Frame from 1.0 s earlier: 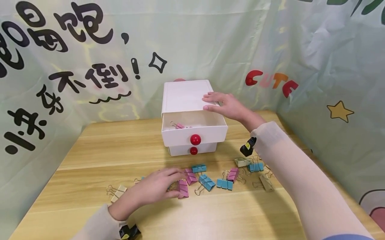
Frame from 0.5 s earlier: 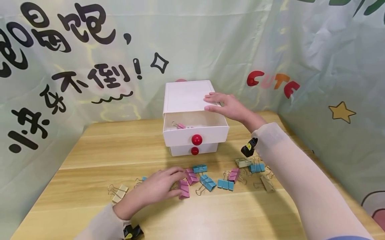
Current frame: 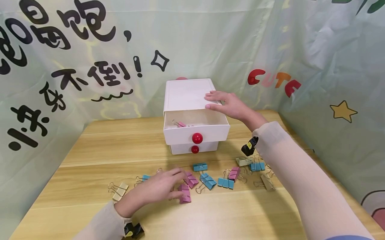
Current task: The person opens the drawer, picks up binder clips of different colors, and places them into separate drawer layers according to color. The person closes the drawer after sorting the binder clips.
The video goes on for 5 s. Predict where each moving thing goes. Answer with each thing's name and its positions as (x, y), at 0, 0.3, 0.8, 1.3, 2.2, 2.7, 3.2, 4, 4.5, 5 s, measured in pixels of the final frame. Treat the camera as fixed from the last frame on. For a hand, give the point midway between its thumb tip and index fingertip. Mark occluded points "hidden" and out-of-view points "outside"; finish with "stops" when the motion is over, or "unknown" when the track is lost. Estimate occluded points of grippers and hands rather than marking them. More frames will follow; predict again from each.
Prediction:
pink binder clip: (185, 194) (183, 203) (179, 204) (173, 205) (171, 203) (170, 198) (170, 192) (168, 184) (171, 164) (173, 144)
pink binder clip: (191, 180) (189, 187) (188, 186) (184, 189) stops
left hand: (190, 188) (190, 195) (188, 199) (177, 202) (172, 202) (169, 200) (170, 196) (170, 186) (172, 166) (173, 147)

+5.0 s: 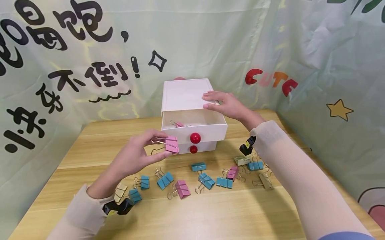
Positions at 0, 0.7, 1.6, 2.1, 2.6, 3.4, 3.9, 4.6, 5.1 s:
pink binder clip: (171, 144) (177, 119) (204, 119) stops
left hand: (171, 147) (177, 119) (191, 117) (187, 128) (183, 140) (184, 167) (188, 178) (191, 189) (189, 195)

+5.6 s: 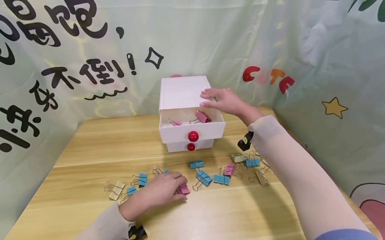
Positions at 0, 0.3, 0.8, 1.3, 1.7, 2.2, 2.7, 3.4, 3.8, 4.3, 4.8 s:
pink binder clip: (183, 189) (184, 190) (184, 188) (182, 173) (184, 152) (182, 128) (187, 118) (193, 122) stops
left hand: (189, 193) (188, 194) (188, 191) (188, 178) (188, 157) (189, 132) (191, 120) (194, 115) (183, 105) (175, 101) (177, 98)

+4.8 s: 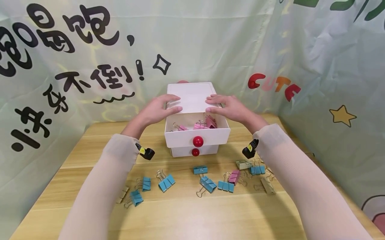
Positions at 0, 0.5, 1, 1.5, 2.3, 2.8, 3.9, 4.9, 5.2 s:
right hand: (209, 105) (209, 106) (209, 105) (214, 107) (233, 121) (236, 147) (235, 179) (236, 181) (237, 178)

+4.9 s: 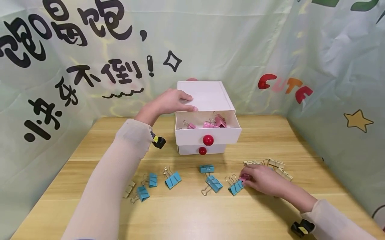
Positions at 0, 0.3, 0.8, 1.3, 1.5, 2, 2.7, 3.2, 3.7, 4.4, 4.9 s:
pink binder clip: (244, 178) (243, 175) (241, 164) (244, 143) (245, 134) (234, 125) (203, 117) (202, 123) stops
right hand: (244, 182) (245, 179) (244, 167) (247, 147) (249, 139) (237, 128) (206, 121) (206, 119) (216, 129) (213, 151) (208, 143)

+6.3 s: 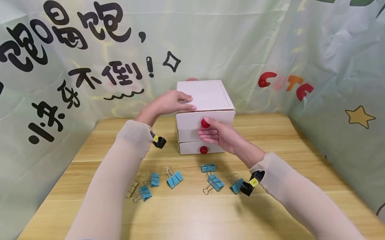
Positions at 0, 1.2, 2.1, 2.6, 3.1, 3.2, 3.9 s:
white drawer with red knob: (203, 135) (203, 135) (204, 135) (205, 140) (206, 145) stops
right hand: (206, 121) (212, 136) (205, 137) (206, 146) (208, 157) (208, 159) (220, 170)

